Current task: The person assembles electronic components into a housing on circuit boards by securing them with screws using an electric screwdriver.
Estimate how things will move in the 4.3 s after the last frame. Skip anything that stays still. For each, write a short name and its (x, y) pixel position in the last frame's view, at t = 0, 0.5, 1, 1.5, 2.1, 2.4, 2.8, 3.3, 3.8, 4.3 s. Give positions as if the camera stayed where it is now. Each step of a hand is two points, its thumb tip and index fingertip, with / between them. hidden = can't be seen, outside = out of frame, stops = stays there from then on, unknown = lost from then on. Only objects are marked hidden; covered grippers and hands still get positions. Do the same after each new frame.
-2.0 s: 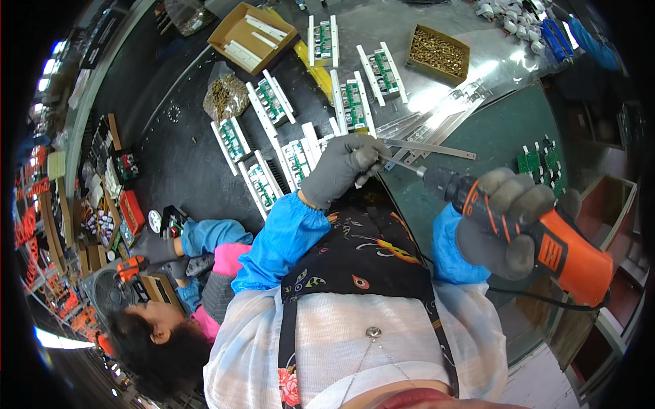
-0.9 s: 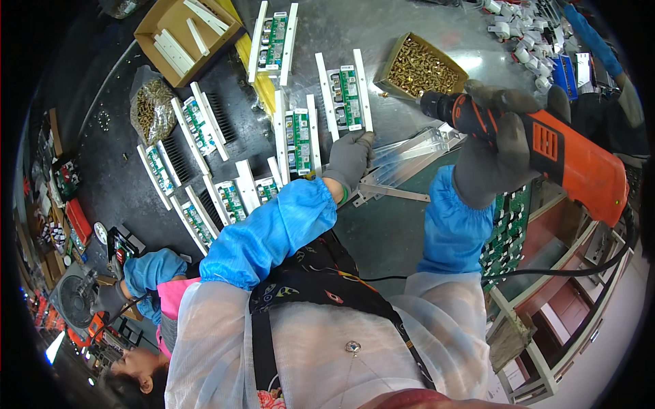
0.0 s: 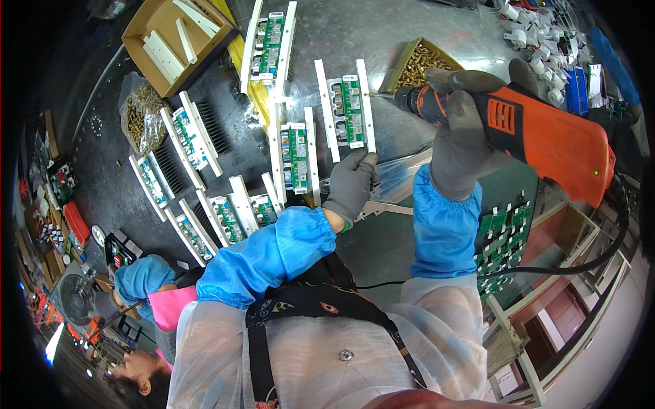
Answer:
orange electric screwdriver: (512, 125) (498, 123) (472, 111) (522, 281) (504, 302) (503, 297) (499, 297) (504, 270) (490, 182) (459, 188)
left hand: (375, 155)/(378, 160) (376, 155)/(379, 160) (377, 153)/(380, 161) (367, 176)/(381, 166) (363, 161)/(383, 175) (355, 159)/(383, 169) (357, 159)/(381, 168) (366, 162)/(382, 175) (372, 157)/(379, 164) (375, 156)/(378, 159)
right hand: (455, 94)/(515, 70) (439, 91)/(495, 64) (408, 86)/(431, 67) (504, 278)/(574, 225) (481, 299)/(558, 256) (478, 295)/(556, 249) (473, 291)/(552, 250) (475, 257)/(552, 211) (450, 150)/(513, 125) (410, 155)/(480, 115)

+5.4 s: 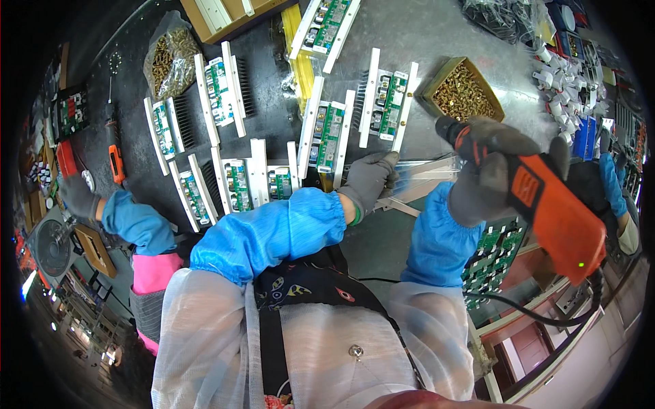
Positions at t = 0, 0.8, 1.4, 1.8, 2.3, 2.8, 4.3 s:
orange electric screwdriver: (524, 186) (506, 131) (553, 211) (527, 299) (520, 317) (519, 320) (538, 182)
handful of brass screws: hidden (397, 212) (374, 189) (374, 186) (374, 185) (370, 186) hidden
left hand: (397, 156)/(398, 161) (412, 193)/(422, 200) (392, 158)/(402, 161) (379, 144)/(398, 166) (381, 148)/(401, 166) (382, 152)/(400, 162) (364, 129)/(356, 131)
right hand: (493, 145)/(549, 131) (464, 101)/(514, 81) (521, 169)/(553, 141) (506, 301)/(583, 261) (502, 318)/(574, 283) (501, 326)/(568, 294) (509, 150)/(563, 133)

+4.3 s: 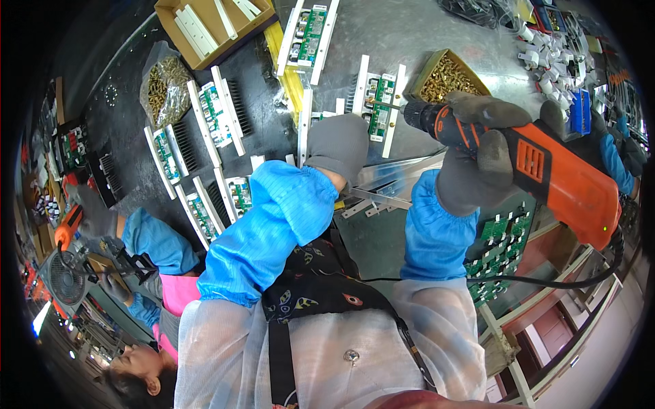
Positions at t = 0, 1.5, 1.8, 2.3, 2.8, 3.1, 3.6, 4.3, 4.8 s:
orange electric screwdriver: (527, 160) (450, 72) (541, 220) (515, 258) (517, 258) (519, 258) (517, 261) (476, 161) (458, 151)
handful of brass screws: hidden hidden (360, 168) (356, 170) (353, 173) (355, 169) (351, 174) (362, 189) hidden
left hand: (357, 132)/(350, 135) (360, 134)/(354, 135) (376, 140)/(376, 154) (359, 137)/(380, 145) (353, 139)/(376, 141) (358, 136)/(375, 135) (353, 142)/(376, 151) (359, 146)/(373, 159) (356, 146)/(370, 154)
right hand: (493, 133)/(547, 107) (379, 68)/(417, 27) (513, 183)/(556, 126) (486, 263)/(569, 207) (488, 265)/(569, 202) (492, 263)/(574, 205) (487, 266)/(575, 205) (432, 132)/(486, 105) (403, 125)/(436, 94)

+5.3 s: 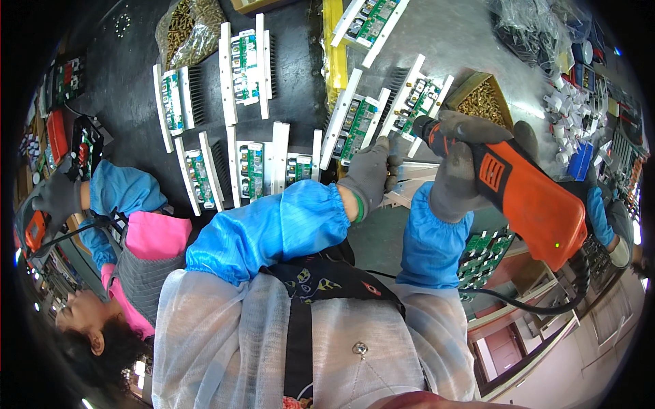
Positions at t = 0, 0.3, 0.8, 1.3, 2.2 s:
orange electric screwdriver: (496, 174) (490, 171) (494, 159) (537, 154) (533, 158)
left hand: (384, 139)/(393, 149) (386, 145)/(397, 158) (398, 164)/(410, 163) (408, 135)/(413, 144) (411, 141)/(413, 146)
right hand: (460, 136)/(515, 120) (447, 131)/(509, 115) (454, 130)/(500, 116) (501, 116)/(561, 118) (506, 115)/(550, 120)

